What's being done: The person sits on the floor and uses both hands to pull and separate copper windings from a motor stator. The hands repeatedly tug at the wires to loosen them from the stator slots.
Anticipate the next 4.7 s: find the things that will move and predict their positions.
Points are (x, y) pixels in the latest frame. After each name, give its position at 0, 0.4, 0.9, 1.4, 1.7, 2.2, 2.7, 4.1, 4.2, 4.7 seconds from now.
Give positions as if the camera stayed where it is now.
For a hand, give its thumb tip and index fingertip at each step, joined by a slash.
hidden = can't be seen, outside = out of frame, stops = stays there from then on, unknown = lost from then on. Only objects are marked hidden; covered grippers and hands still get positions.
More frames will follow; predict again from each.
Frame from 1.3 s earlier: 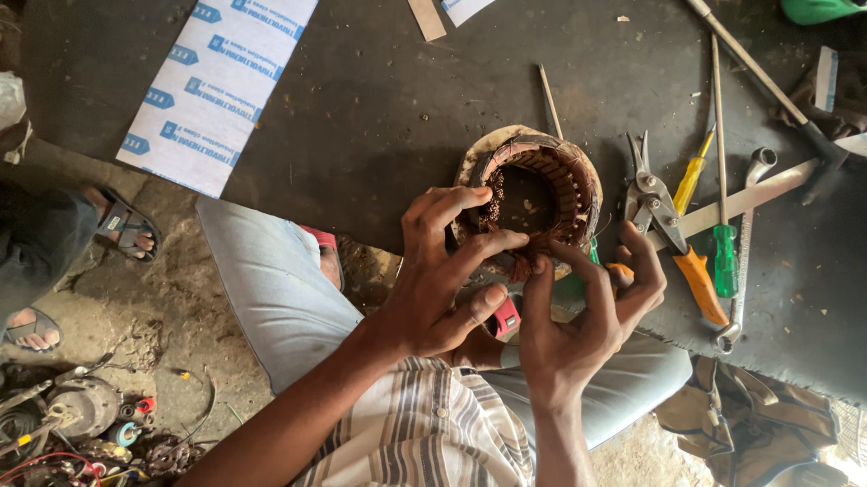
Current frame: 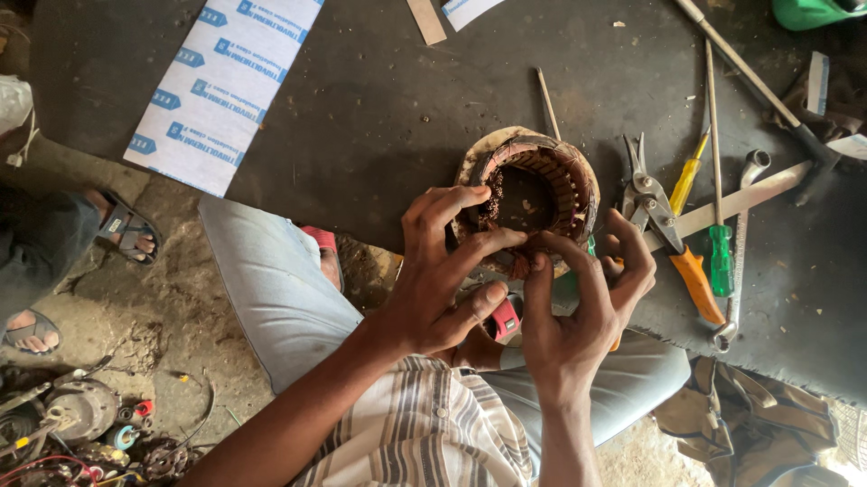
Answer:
left hand: (503, 287)/(515, 235) (504, 291)/(522, 235) (499, 293)/(518, 249) (499, 294)/(520, 249) (501, 298)/(524, 252) (503, 299)/(518, 234) (505, 295)/(518, 233) (500, 297)/(524, 250) (498, 298)/(521, 253) (502, 301)/(519, 246)
right hand: (540, 260)/(547, 238) (544, 272)/(545, 247) (537, 276)/(559, 241) (532, 290)/(545, 256) (537, 268)/(549, 233) (534, 270)/(560, 227) (534, 284)/(557, 245) (524, 287)/(542, 257) (532, 278)/(553, 247) (527, 275)/(546, 245)

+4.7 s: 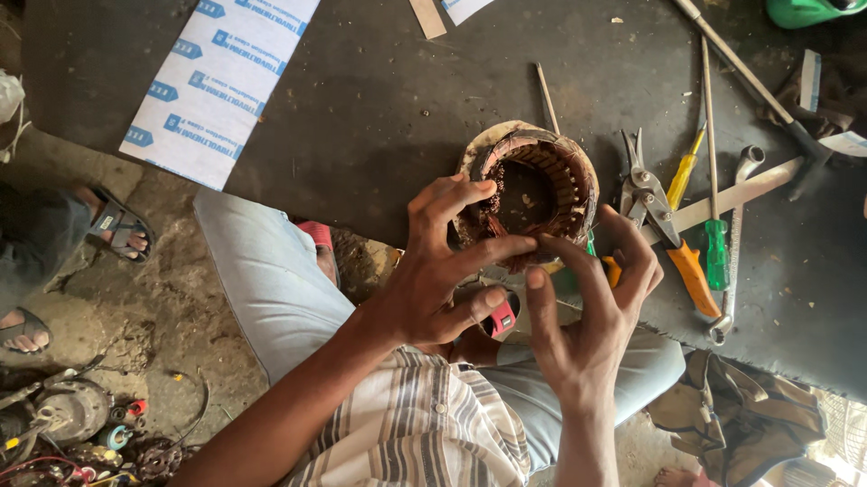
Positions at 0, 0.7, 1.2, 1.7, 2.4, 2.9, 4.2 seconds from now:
right hand: (530, 272)/(549, 242) (534, 269)/(556, 239) (530, 261)/(558, 227) (524, 265)/(552, 234) (511, 278)/(543, 248) (525, 265)/(550, 226) (529, 272)/(550, 230)

